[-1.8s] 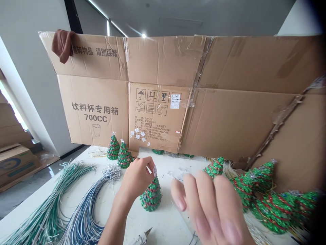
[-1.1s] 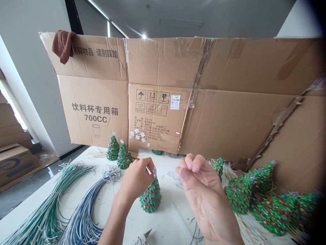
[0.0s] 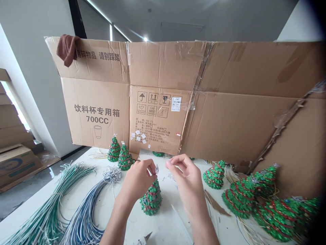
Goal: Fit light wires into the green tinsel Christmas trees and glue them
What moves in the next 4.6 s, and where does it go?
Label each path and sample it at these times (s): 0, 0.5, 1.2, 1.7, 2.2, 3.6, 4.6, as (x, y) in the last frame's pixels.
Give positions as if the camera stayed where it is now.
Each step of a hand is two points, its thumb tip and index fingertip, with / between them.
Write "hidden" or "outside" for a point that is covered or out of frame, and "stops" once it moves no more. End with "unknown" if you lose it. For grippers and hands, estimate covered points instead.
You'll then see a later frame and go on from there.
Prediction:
green tinsel Christmas tree: (151, 198) (151, 198) (151, 198) (151, 198) (151, 198) (151, 198) (161, 191)
left hand: (153, 176)/(154, 175) (145, 178)/(153, 176) (151, 176)/(152, 177) (153, 173)/(155, 175) (152, 174)/(154, 176) (152, 176)/(154, 178) (158, 172)/(160, 175)
right hand: (167, 160)/(172, 165) (153, 174)/(151, 172) (155, 168)/(155, 173) (157, 167)/(153, 166) (156, 169)/(154, 169) (156, 189)/(157, 170) (154, 184)/(156, 180)

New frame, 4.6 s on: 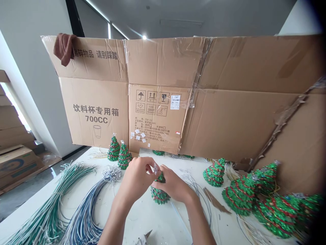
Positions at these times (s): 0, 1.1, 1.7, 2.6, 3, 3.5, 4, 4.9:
green tinsel Christmas tree: (160, 189) (164, 195) (164, 196) (164, 195) (162, 194) (159, 195) (158, 194) (154, 196)
small silver star topper: (156, 168) (161, 164) (159, 165) (159, 167) (157, 168) (155, 168) stops
left hand: (158, 171)/(159, 173) (162, 167)/(161, 165) (160, 168)/(160, 170) (161, 169)/(161, 169) (158, 171)/(159, 169) stops

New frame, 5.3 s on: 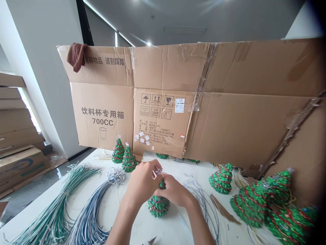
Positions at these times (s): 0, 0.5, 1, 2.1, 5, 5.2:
small silver star topper: (159, 171) (160, 172) (162, 174) (166, 176) hidden hidden
right hand: (155, 192)/(155, 185) (154, 194)/(155, 186) (155, 196)/(155, 187) (168, 184)/(166, 178) unknown

